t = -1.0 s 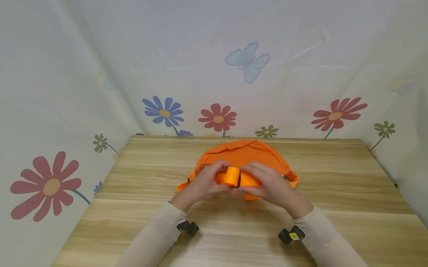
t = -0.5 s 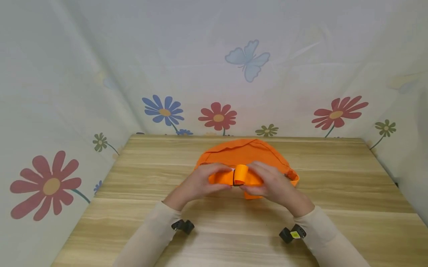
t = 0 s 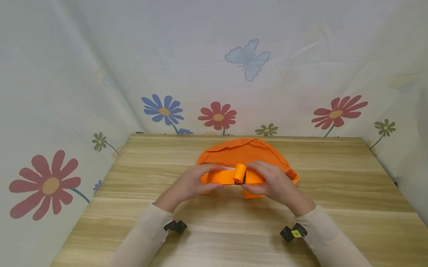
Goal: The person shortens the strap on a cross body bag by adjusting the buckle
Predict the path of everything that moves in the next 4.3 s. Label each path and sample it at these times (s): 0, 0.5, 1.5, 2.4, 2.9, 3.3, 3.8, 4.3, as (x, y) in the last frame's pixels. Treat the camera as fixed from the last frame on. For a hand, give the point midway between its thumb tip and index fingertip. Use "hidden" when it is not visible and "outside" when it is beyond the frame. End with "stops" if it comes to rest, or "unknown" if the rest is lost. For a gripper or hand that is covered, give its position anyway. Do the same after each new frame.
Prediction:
left hand: (218, 178) (200, 179) (235, 179) (230, 174) (230, 173) (233, 175) (224, 169) (227, 169)
right hand: (237, 177) (238, 177) (238, 178) (248, 177) (245, 178) (238, 178) (248, 175) (246, 175)

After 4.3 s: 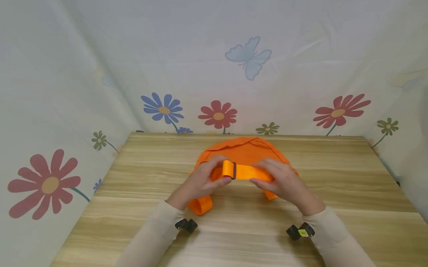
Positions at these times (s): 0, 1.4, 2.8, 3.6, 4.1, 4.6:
left hand: (227, 169) (224, 173) (231, 179) (223, 178) (211, 178) (198, 179)
right hand: (246, 175) (244, 176) (235, 178) (237, 177) (240, 176) (240, 176)

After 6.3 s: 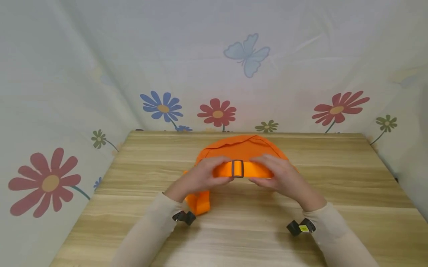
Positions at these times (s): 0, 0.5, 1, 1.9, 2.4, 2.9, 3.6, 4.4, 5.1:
left hand: (229, 172) (227, 167) (229, 164) (231, 163) (225, 155) (228, 154) (241, 160) (234, 160) (239, 168)

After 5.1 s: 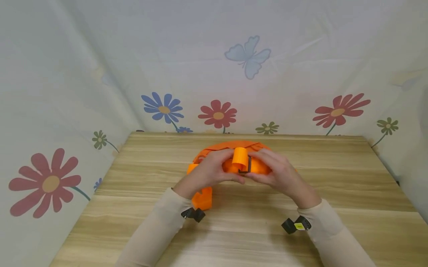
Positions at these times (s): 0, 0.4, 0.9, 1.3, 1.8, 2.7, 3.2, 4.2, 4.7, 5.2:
left hand: (240, 170) (237, 168) (228, 165) (212, 163) (201, 163) (242, 162) (239, 157) (248, 159) (245, 152) (248, 153)
right hand: (241, 166) (244, 166) (247, 164) (251, 162) (249, 162) (251, 162) (257, 161) (251, 163) (262, 160) (261, 161)

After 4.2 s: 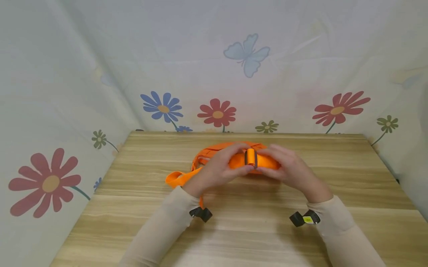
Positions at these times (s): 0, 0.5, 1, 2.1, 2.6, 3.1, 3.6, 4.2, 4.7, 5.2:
left hand: (247, 158) (244, 151) (247, 152) (251, 154) (250, 155) (253, 160) (253, 159) (253, 162) (254, 160) (256, 165)
right hand: (250, 162) (261, 158) (260, 159) stops

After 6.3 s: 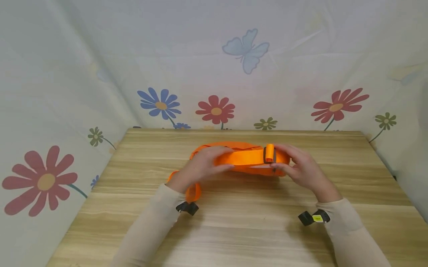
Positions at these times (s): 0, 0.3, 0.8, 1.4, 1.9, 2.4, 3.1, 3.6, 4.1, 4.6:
orange cross body bag: (241, 157) (240, 158) (238, 159) (235, 149) (239, 157) (242, 156) (245, 157) stops
left hand: (229, 160) (216, 160) (243, 161) (253, 163) (230, 162) (216, 161) (200, 158) (187, 158) (186, 154) (181, 155)
right hand: (267, 157) (268, 157) (264, 158) (260, 158) (272, 160) (281, 157) (302, 152) (306, 159) (306, 152) (307, 156)

